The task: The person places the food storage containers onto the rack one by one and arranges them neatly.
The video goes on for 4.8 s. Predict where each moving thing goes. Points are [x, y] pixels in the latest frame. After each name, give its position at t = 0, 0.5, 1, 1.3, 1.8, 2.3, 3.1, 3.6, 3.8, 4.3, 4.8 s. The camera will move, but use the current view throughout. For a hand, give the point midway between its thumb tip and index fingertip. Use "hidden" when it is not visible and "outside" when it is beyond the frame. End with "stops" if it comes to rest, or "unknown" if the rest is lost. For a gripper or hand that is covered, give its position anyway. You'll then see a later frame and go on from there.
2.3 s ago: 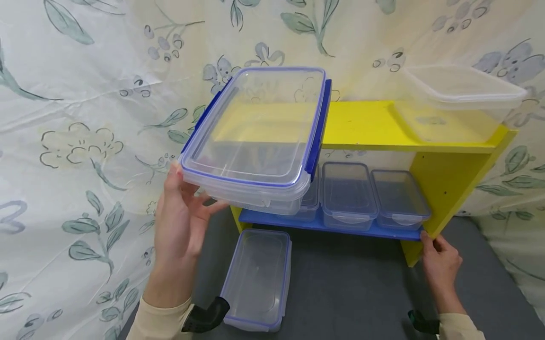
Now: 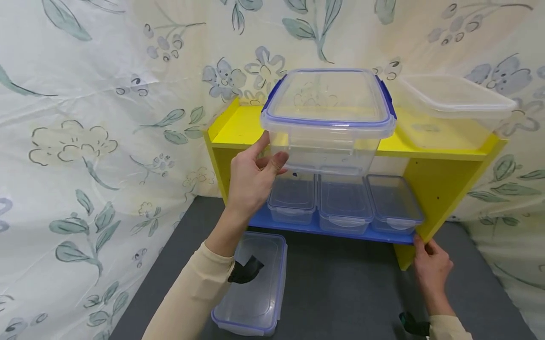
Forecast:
large clear container with dark blue clips: [328, 119] [343, 115] [352, 111] [356, 110] [361, 106] stops
left hand: [285, 140] [302, 136] [310, 130] [313, 125] [320, 121] [321, 118] [306, 125] [294, 160] [280, 180] [254, 216] [229, 242]

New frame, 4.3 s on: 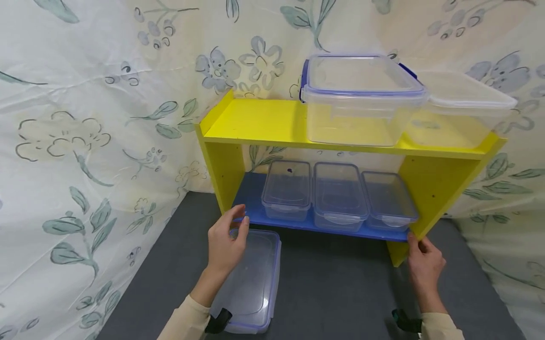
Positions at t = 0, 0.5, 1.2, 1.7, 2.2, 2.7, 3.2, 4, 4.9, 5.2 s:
clear container with light blue rim: [249, 281] [249, 281] [249, 281] [249, 281] [245, 278] [246, 276] [242, 280] [238, 280] [222, 266] [224, 261]
left hand: [248, 213] [222, 238] [217, 274] [215, 296] [216, 298] [217, 294] [212, 294] [203, 301] [177, 298] [173, 294]

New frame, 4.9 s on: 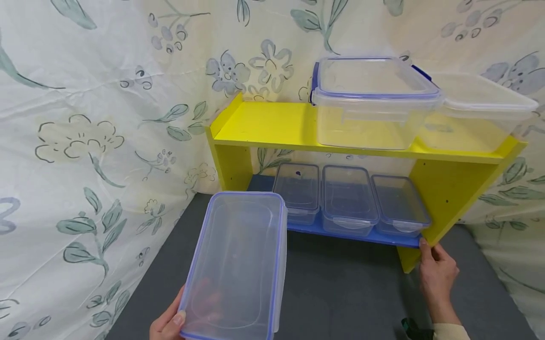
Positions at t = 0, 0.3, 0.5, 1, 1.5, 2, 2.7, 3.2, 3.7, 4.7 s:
clear container with light blue rim: [236, 268] [234, 262] [230, 254] [225, 239] [220, 220] [226, 203] [231, 185] [231, 165] [234, 151] [247, 124]
left hand: [185, 301] [182, 296] [179, 290] [172, 273] [168, 255] [170, 238] [173, 224] [170, 196] [169, 173] [193, 120]

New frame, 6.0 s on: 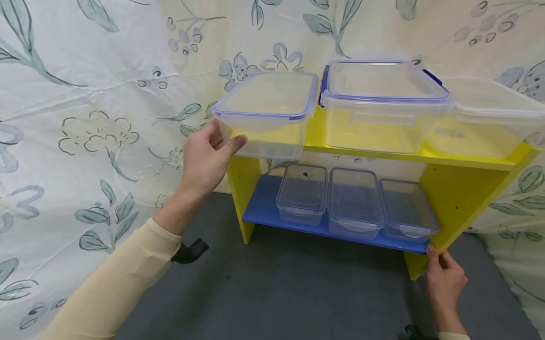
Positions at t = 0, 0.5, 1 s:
clear container with light blue rim: [267, 113] [268, 106] [270, 102]

